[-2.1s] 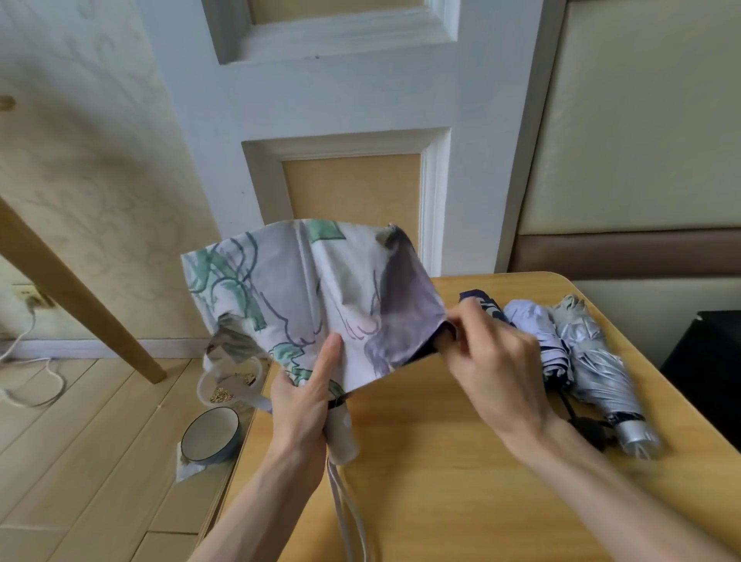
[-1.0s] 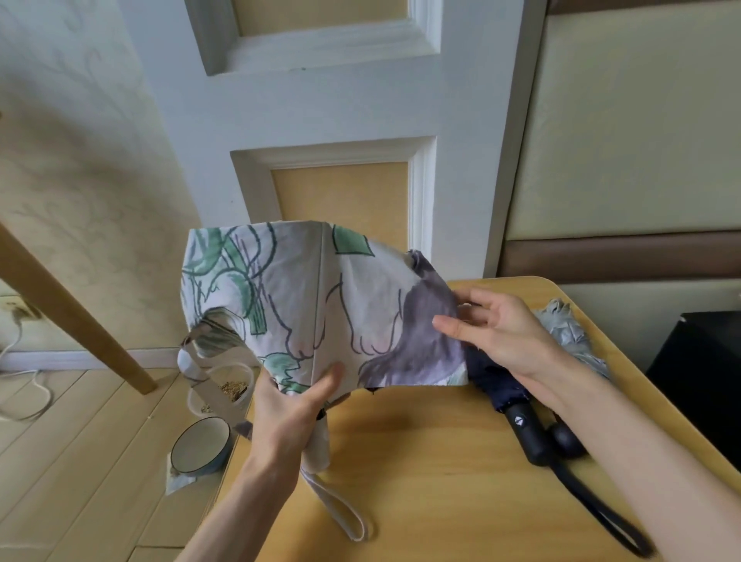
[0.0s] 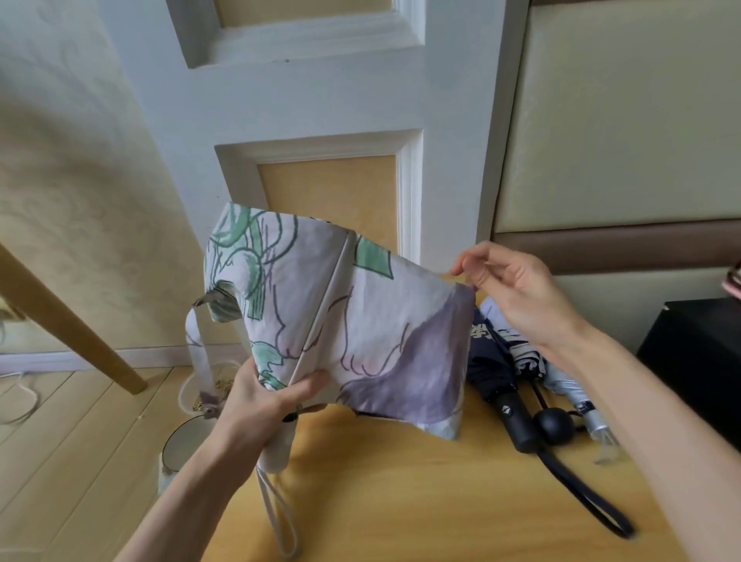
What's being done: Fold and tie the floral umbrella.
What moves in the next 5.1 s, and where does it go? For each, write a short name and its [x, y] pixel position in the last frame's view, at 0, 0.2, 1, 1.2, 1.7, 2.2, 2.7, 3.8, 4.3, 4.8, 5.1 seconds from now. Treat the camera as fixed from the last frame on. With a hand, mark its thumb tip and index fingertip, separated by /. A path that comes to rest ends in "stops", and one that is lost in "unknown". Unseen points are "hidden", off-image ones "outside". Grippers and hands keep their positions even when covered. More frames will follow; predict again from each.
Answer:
white floral folding umbrella: [318, 324] [315, 324] [322, 325] [320, 323] [321, 319] [325, 320] [316, 316] [312, 329] [315, 318] [336, 299] [337, 308]
left hand: [324, 383]/[313, 351] [323, 381]/[314, 350] [337, 385]/[312, 350] [333, 376]/[314, 348] [339, 370]/[312, 341] [342, 366]/[318, 347] [338, 380]/[342, 364] [359, 382]/[348, 367] [341, 376]/[344, 360] [322, 351]/[207, 283] [365, 379]/[292, 290]
right hand: [463, 261]/[452, 276] [443, 298]/[440, 290] [446, 305]/[455, 307] [455, 282]/[448, 271] [448, 265]/[439, 270] [455, 266]/[451, 262] [391, 242]/[376, 204] [270, 234]/[285, 231] [292, 243]/[308, 238] [317, 229]/[359, 235] [290, 245]/[334, 248]

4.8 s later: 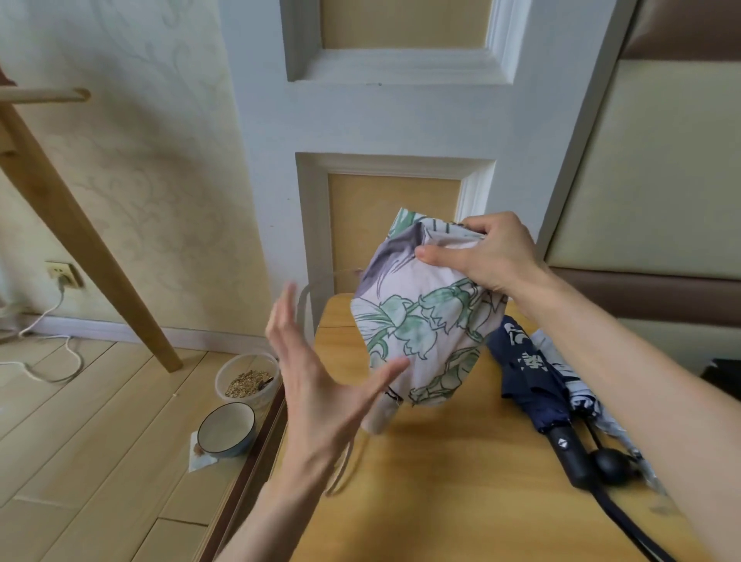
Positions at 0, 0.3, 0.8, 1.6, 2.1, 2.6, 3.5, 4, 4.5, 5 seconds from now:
white floral folding umbrella: [424, 315] [420, 323] [419, 341] [420, 350] [409, 348] [397, 346] [385, 340] [382, 339] [379, 336] [376, 335]
left hand: [417, 362]/[307, 284] [439, 393]/[375, 299] [411, 425]/[403, 369] [427, 415]/[371, 316] [420, 410]/[372, 323] [410, 405]/[356, 327] [401, 395]/[349, 321] [391, 396]/[350, 321] [387, 392]/[344, 319] [393, 394]/[349, 323]
right hand: [413, 248]/[446, 257] [389, 260]/[425, 268] [380, 270]/[406, 275] [391, 274]/[415, 289] [392, 275]/[393, 265] [378, 265]/[398, 265] [385, 260]/[411, 290] [389, 273]/[397, 273] [391, 269]/[402, 274] [375, 244]/[407, 269]

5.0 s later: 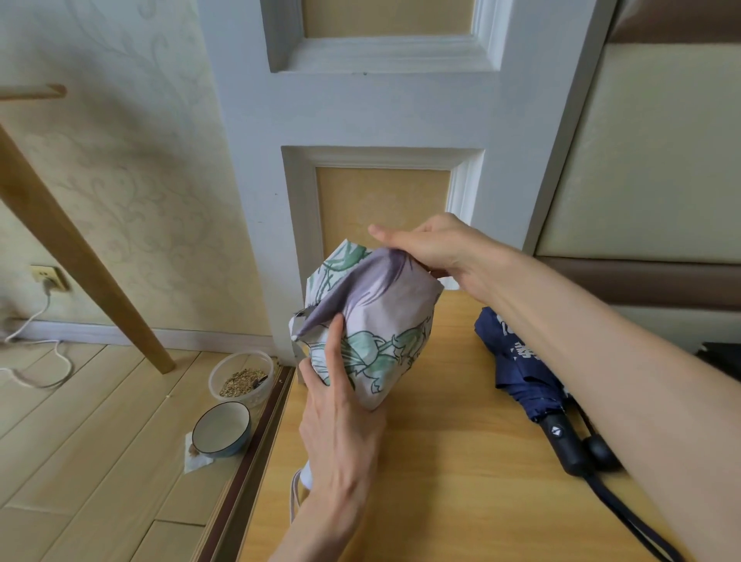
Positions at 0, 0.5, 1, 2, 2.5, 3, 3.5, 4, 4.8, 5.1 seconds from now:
white floral folding umbrella: [366, 329] [359, 329] [363, 330] [377, 332] [412, 340] [422, 338] [432, 353] [400, 345] [403, 337] [385, 337]
left hand: [386, 388]/[338, 317] [384, 400]/[330, 318] [391, 394]/[332, 319] [402, 401]/[342, 313] [428, 397]/[380, 329] [441, 399]/[332, 297] [454, 416]/[428, 372] [437, 392]/[423, 377] [412, 345]/[420, 361] [392, 337]/[406, 348]
right hand: [362, 236]/[396, 261] [368, 218]/[369, 231] [367, 243]/[382, 253] [350, 239]/[349, 227] [391, 263]/[413, 275] [399, 250]/[420, 258] [402, 261]/[415, 263] [411, 255]/[408, 234] [473, 355]/[474, 323] [434, 364]/[429, 349]

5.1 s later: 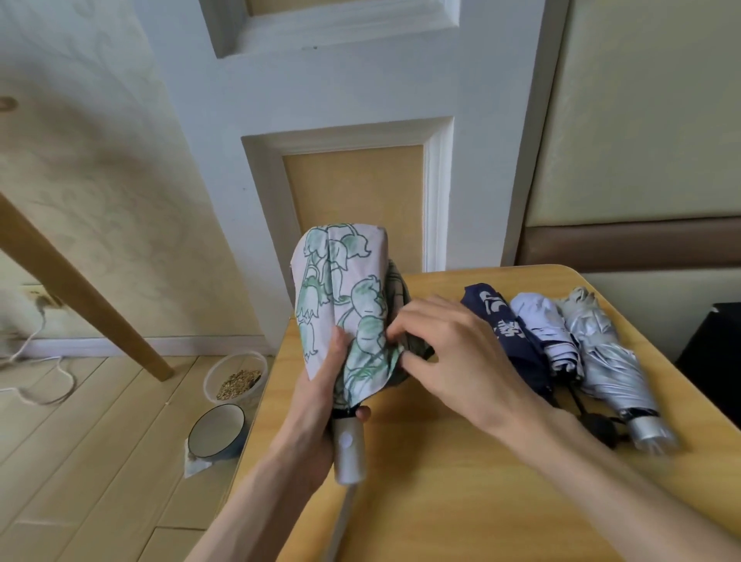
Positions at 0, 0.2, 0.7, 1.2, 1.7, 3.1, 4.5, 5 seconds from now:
white floral folding umbrella: [345, 327] [341, 320] [334, 323] [341, 320] [335, 310] [363, 332] [358, 331] [360, 321]
left hand: [349, 327]/[373, 336] [357, 327]/[355, 333] [348, 334]/[331, 332] [350, 342]/[323, 332] [343, 344]/[306, 327] [346, 364]/[335, 334] [333, 360]/[326, 330] [349, 362]/[334, 327]
right hand: [400, 351]/[392, 336] [430, 334]/[430, 330] [432, 331]/[433, 301] [442, 326]/[448, 302] [481, 327]/[457, 309] [449, 342]/[442, 335] [452, 328]/[454, 334] [470, 292]/[465, 287]

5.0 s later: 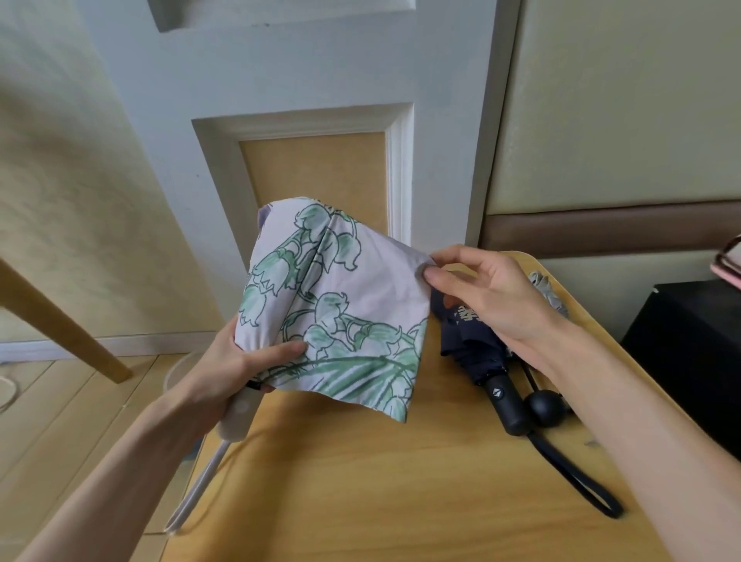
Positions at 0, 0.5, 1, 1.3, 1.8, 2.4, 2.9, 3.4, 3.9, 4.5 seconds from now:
white floral folding umbrella: [318, 311] [296, 293] [324, 302] [323, 299] [335, 300] [332, 300] [313, 301] [308, 309] [299, 298] [302, 299]
left hand: [307, 352]/[294, 318] [288, 340]/[263, 300] [324, 355]/[292, 294] [318, 349]/[289, 302] [335, 349]/[294, 294] [300, 342]/[294, 295] [330, 363]/[315, 303] [330, 348]/[330, 334] [321, 339]/[323, 332] [326, 346]/[327, 329]
right hand: [426, 277]/[422, 273] [441, 257]/[435, 247] [429, 270]/[430, 244] [434, 270]/[432, 274] [447, 259]/[441, 248] [425, 243]/[416, 269] [351, 221]/[335, 216] [256, 215]/[238, 172] [283, 192]/[291, 191] [272, 185]/[304, 207]

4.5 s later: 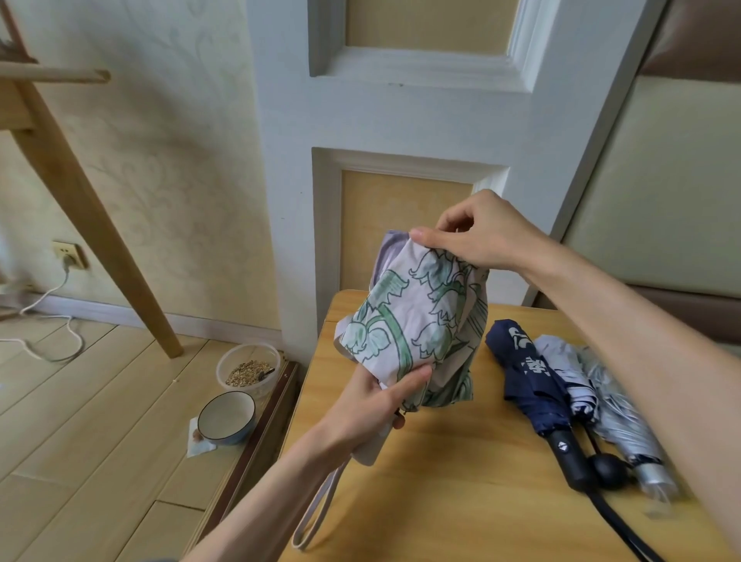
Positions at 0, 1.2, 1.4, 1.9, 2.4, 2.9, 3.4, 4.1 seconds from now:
white floral folding umbrella: [415, 327] [432, 335] [435, 338] [450, 339] [439, 347] [389, 324] [402, 319] [387, 309]
left hand: [429, 371]/[426, 356] [409, 347]/[424, 386] [391, 342]/[430, 385] [464, 385]/[406, 295] [442, 396]/[422, 330] [406, 364]/[382, 337] [396, 361]/[377, 329] [385, 353]/[359, 308]
right hand: [412, 229]/[431, 250] [437, 259]/[440, 265] [442, 263]/[454, 277] [432, 243]/[456, 264] [423, 239]/[446, 273] [470, 370]/[452, 342] [537, 339]/[550, 334] [501, 382]/[493, 351]

